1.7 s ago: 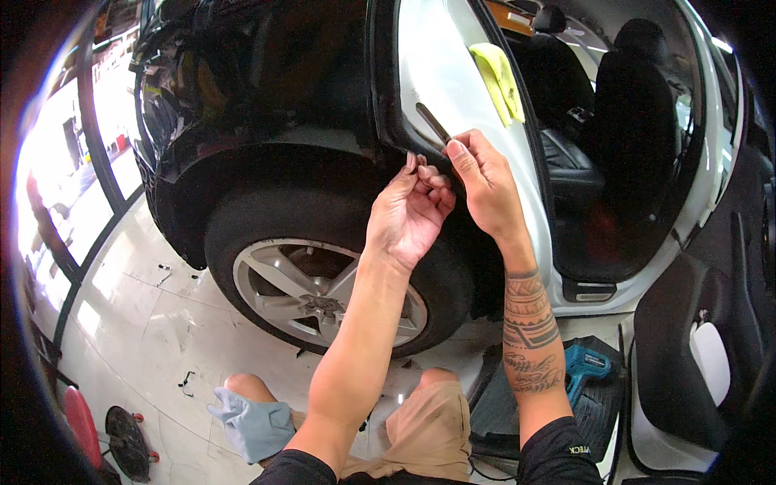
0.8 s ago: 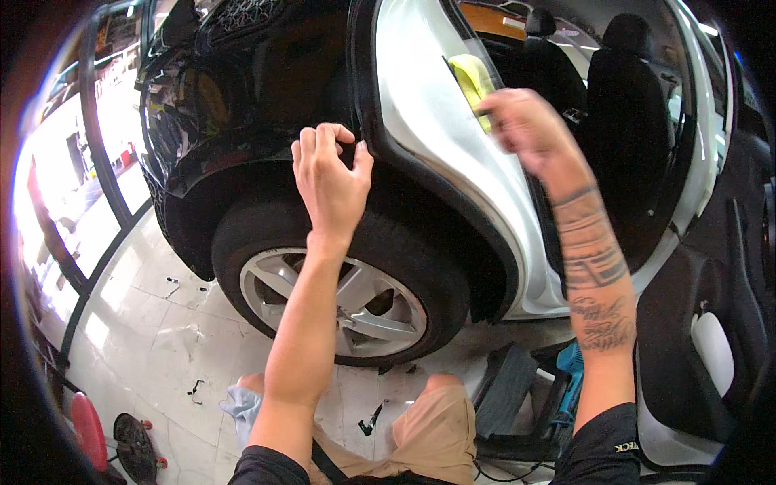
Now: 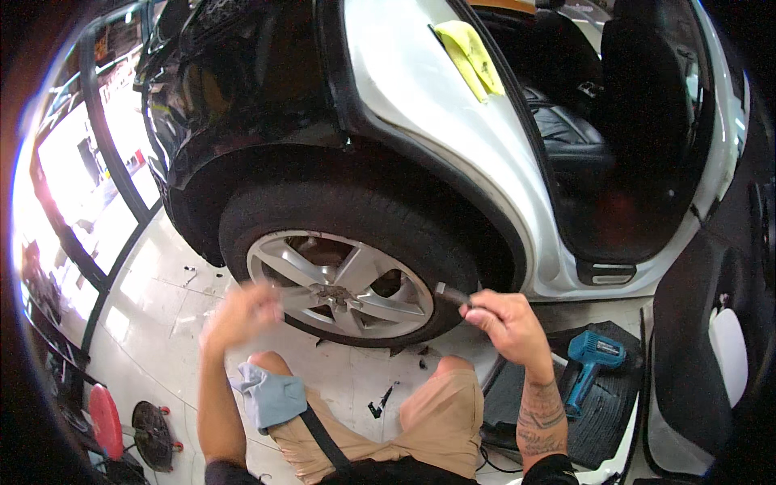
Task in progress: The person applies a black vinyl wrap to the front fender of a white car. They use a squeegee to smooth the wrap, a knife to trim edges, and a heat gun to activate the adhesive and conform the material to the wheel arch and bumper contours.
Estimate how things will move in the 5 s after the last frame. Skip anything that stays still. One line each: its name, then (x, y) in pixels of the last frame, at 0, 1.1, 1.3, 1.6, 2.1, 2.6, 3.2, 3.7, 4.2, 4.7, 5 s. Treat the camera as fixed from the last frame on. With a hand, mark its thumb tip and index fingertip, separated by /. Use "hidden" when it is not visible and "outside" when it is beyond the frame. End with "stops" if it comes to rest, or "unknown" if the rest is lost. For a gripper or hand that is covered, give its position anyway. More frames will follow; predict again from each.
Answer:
grey-blue cloth: (272, 396) (398, 248) (390, 229) (370, 222) (353, 215) (358, 236) (405, 278) (461, 320) (410, 288) (421, 305) (425, 314)
left hand: (283, 316)/(279, 298) (359, 173)/(358, 163) (345, 93)/(351, 67) (340, 97)/(357, 77) (345, 97)/(372, 80) (347, 84)/(373, 61) (285, 76)/(286, 77) (305, 39)/(285, 14) (332, 100)/(296, 45) (295, 93)/(263, 38) (315, 105)/(349, 61)
right hand: (469, 312)/(465, 307) (394, 202)/(400, 188) (392, 157)/(406, 144) (385, 149)/(402, 143) (365, 145)/(387, 131) (355, 140)/(371, 127) (432, 211)/(413, 197) (469, 219)/(411, 208) (414, 225)/(395, 214) (427, 244)/(416, 233) (434, 256)/(424, 245)

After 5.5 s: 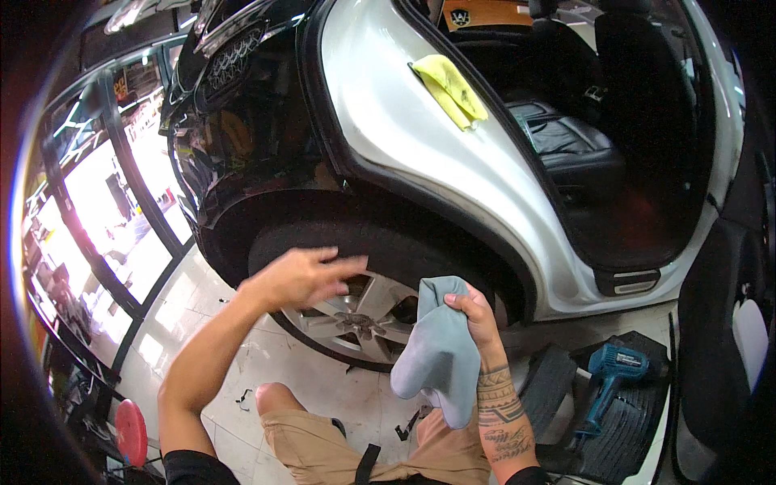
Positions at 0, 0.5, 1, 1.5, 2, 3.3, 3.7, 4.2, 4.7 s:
grey-blue cloth: (438, 350) (371, 276) (417, 344) (411, 289) (372, 248) (396, 296) (448, 451) (437, 442) (437, 442)
left hand: (337, 272)/(346, 251) (337, 189)/(346, 199) (350, 178)/(348, 195) (345, 196)/(338, 185) (353, 193)/(335, 185) (342, 218)/(318, 208) (278, 389)/(267, 380) (275, 317)/(281, 300) (352, 193)/(321, 118)
right hand: (447, 296)/(437, 284) (382, 233)/(393, 220) (441, 297)/(446, 287) (424, 241)/(429, 232) (371, 189)/(383, 177) (405, 268)/(416, 252) (468, 409)/(485, 401) (558, 379)/(543, 360) (375, 430)/(377, 415)

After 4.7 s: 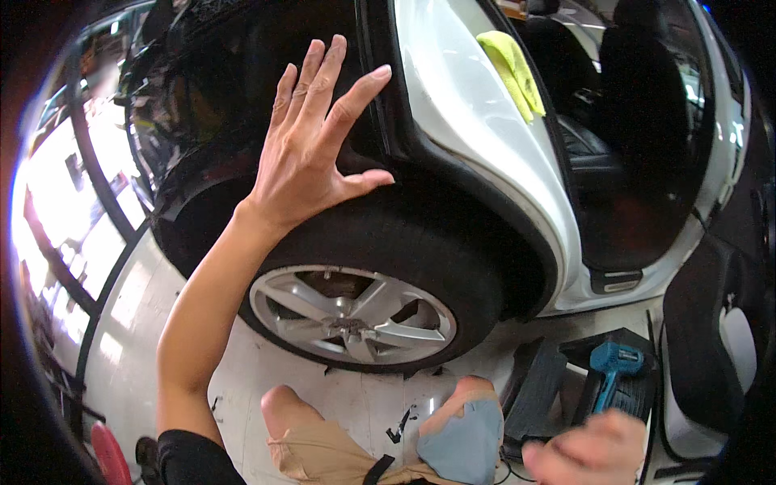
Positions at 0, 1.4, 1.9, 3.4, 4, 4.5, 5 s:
slim metal utility knife: hidden (458, 205) (435, 192) hidden (417, 146) (420, 159) (429, 152)
left hand: (391, 183)/(384, 74) (382, 146)/(439, 114) (378, 166)/(404, 114) (392, 164)/(415, 98) (358, 203)/(371, 77) (367, 161)/(402, 94) (365, 161)/(401, 100)
right hand: (511, 484)/(525, 472) (442, 234)/(438, 226) (427, 213)/(427, 200) (402, 175)/(400, 154) (418, 166)/(411, 150) (420, 190)/(417, 185) (393, 175)/(390, 187)

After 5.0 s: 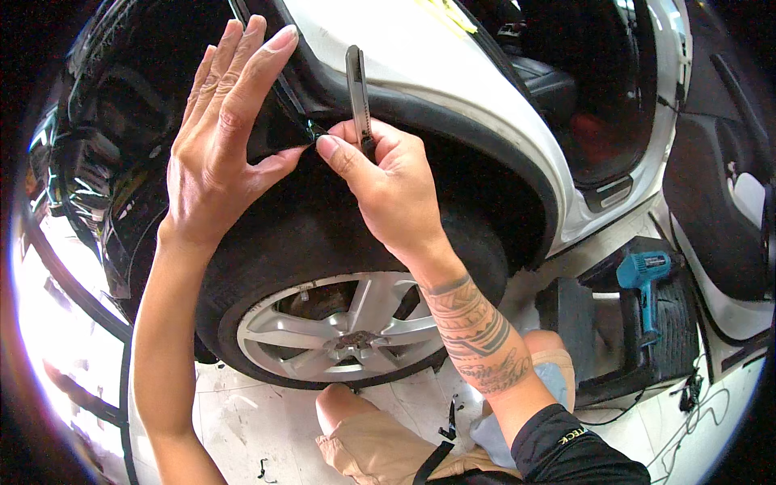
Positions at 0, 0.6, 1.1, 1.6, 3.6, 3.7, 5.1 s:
slim metal utility knife: (359, 98) (362, 87) (366, 87) (351, 105) (389, 169) (390, 169) (399, 176)
left hand: (289, 140)/(289, 32) (286, 137)/(297, 32) (299, 116)/(277, 7) (295, 102)/(229, 14) (279, 130)/(336, 96) (283, 128)/(341, 100) (263, 153)/(259, 147)
right hand: (324, 140)/(327, 157) (330, 133)/(342, 156) (330, 131)/(327, 153) (312, 140)/(314, 163) (377, 194)/(377, 203) (378, 194)/(378, 203) (389, 197)/(387, 199)

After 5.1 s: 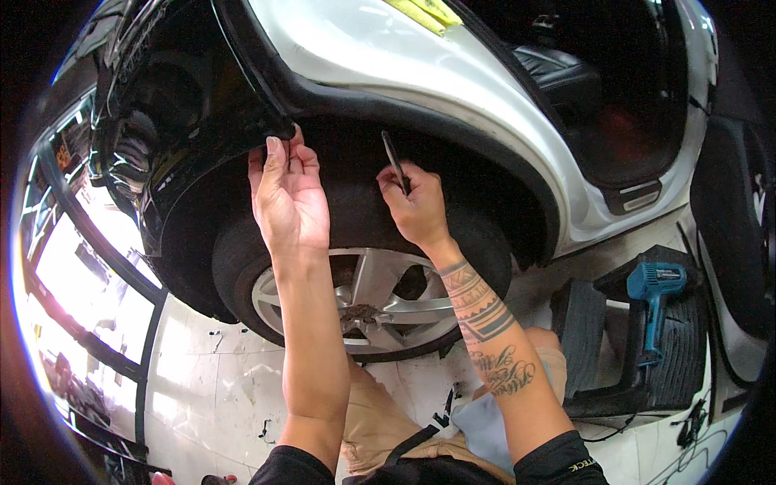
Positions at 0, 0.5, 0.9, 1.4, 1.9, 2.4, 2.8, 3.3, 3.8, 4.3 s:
slim metal utility knife: (394, 162) (389, 165) (373, 163) (362, 164) (334, 164) (304, 160) (300, 158) (302, 153) (317, 156) (309, 158)
left hand: (267, 144)/(267, 138) (253, 141)/(294, 127) (255, 152)/(266, 144) (252, 156)/(275, 131) (247, 165)/(270, 136) (237, 177)/(249, 146) (238, 175)/(249, 141) (235, 171)/(254, 145) (243, 164)/(265, 139) (219, 153)/(240, 128)
right hand: (383, 181)/(383, 183) (377, 185)/(380, 187) (381, 194)/(372, 184) (387, 187)/(377, 173) (360, 189)/(351, 174) (334, 190)/(331, 170) (325, 186)/(326, 165) (328, 182)/(330, 157) (347, 183)/(341, 166) (336, 183)/(329, 164)

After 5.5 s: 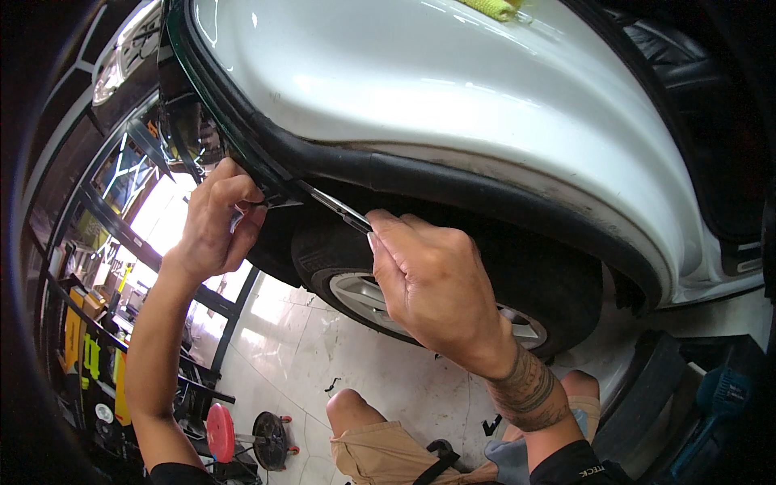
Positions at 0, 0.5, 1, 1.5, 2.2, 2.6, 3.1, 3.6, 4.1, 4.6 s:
slim metal utility knife: (338, 207) (339, 201) (372, 225) (339, 190) (375, 167) (405, 187) (435, 207) (468, 336) (443, 377) (414, 357)
left hand: (249, 201)/(257, 191) (248, 203)/(256, 190) (242, 199)/(251, 189) (260, 205)/(262, 191) (269, 201)/(281, 171) (303, 213)/(320, 186) (307, 198)/(292, 168) (306, 271)/(308, 257) (439, 372)/(449, 371) (414, 365)/(438, 367)
right hand: (377, 244)/(373, 228) (377, 233)/(382, 230) (408, 245)/(415, 240) (338, 207)/(338, 185) (324, 174)/(323, 168) (375, 166)/(374, 166) (419, 190)/(418, 190) (467, 343)/(477, 333) (446, 389)/(459, 382) (431, 370)/(442, 381)

